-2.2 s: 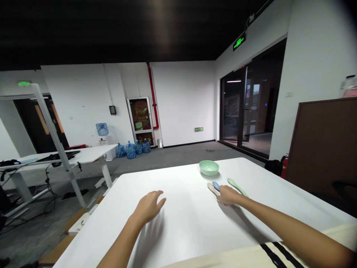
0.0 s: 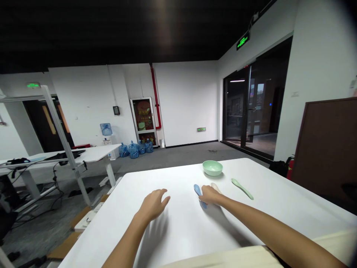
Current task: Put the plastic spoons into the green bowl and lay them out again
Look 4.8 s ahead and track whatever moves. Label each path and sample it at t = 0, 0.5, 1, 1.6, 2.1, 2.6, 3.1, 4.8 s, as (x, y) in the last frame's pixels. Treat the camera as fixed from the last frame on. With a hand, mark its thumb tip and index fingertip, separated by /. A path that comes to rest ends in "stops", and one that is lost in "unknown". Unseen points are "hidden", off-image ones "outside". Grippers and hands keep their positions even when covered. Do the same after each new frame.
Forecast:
cream plastic spoon: (217, 189) (217, 189) (217, 189) (217, 189) (217, 189) (217, 189) (220, 193) (213, 168)
right hand: (202, 199)/(206, 202) (207, 179)/(211, 181) (225, 185)/(224, 176) (226, 184)/(226, 178) (225, 185)/(225, 179) (224, 184)/(225, 178) (219, 189)/(227, 191) (215, 169)/(218, 169)

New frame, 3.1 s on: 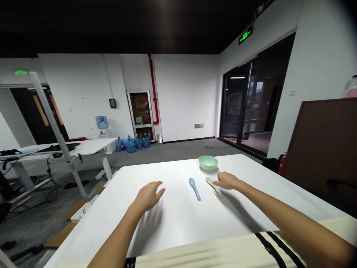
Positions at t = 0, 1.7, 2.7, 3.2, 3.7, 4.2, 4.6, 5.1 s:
cream plastic spoon: (214, 186) (208, 163) (211, 164) (213, 167) (213, 167) (213, 167) (213, 167) (210, 163)
right hand: (213, 183)/(220, 184) (210, 163)/(213, 163) (213, 162)/(215, 162) (219, 176)/(219, 171) (221, 178)/(222, 172) (221, 179)/(222, 174) (218, 175)/(219, 173) (210, 161)/(213, 162)

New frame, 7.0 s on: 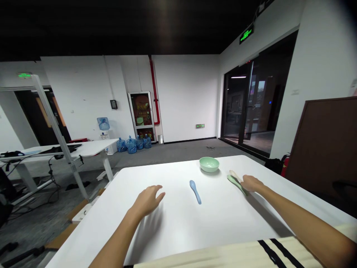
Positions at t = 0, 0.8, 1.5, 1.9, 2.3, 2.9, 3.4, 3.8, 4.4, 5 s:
green plastic spoon: (237, 185) (237, 185) (237, 185) (235, 182) (228, 181) (220, 187) stops
right hand: (243, 184)/(244, 185) (246, 189)/(246, 187) (242, 184)/(244, 184) (239, 187)/(240, 186) (232, 185)/(233, 183) (223, 189)/(227, 191) (222, 191)/(225, 189) (221, 186)/(226, 187) (213, 178)/(212, 170) (214, 185)/(213, 177)

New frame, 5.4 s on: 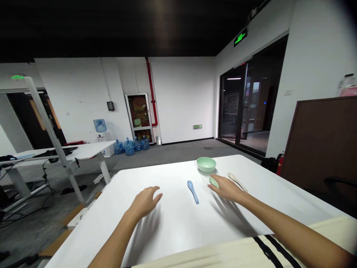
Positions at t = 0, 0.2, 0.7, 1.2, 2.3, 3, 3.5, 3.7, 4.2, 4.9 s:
cream plastic spoon: (237, 182) (237, 182) (237, 182) (232, 178) (208, 162) (208, 165) stops
right hand: (210, 185)/(210, 178) (210, 185)/(210, 179) (221, 172)/(223, 171) (239, 184)/(240, 184) (212, 164)/(214, 165) (207, 165)/(211, 167) (214, 167)/(216, 163) (216, 171)/(217, 166) (218, 178)/(218, 171) (214, 173)/(216, 172)

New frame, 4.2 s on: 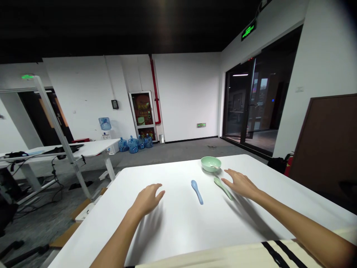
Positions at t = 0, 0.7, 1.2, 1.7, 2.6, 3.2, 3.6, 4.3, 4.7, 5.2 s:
blue plastic spoon: (197, 191) (197, 191) (197, 191) (197, 191) (197, 191) (197, 191) (197, 191) (193, 191) (213, 175) (235, 182)
cream plastic spoon: (215, 167) (215, 167) (213, 166) (212, 166) (200, 183) (202, 188) stops
right hand: (223, 179)/(223, 171) (219, 173)/(221, 172) (213, 163)/(217, 166) (212, 165)/(215, 167) (205, 189)/(209, 195) (206, 196)/(209, 199) (204, 193)/(208, 197) (196, 194)/(197, 189) (217, 179)/(221, 183) (240, 184)/(241, 185)

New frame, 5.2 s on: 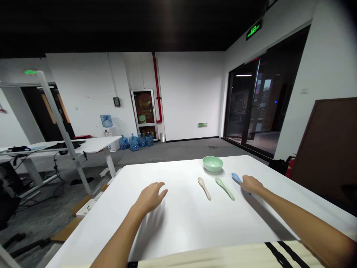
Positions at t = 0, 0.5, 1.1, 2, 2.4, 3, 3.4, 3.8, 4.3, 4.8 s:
cream plastic spoon: (204, 188) (204, 188) (204, 188) (204, 188) (204, 188) (204, 188) (204, 188) (204, 188) (203, 185) (210, 163)
right hand: (243, 185)/(244, 185) (243, 186)/(244, 186) (235, 177)/(239, 179) (219, 182)/(220, 173) (219, 182)/(220, 173) (220, 182)/(219, 174) (220, 183)/(219, 175) (211, 180)/(216, 185) (205, 190)/(208, 190) (213, 164)/(216, 166)

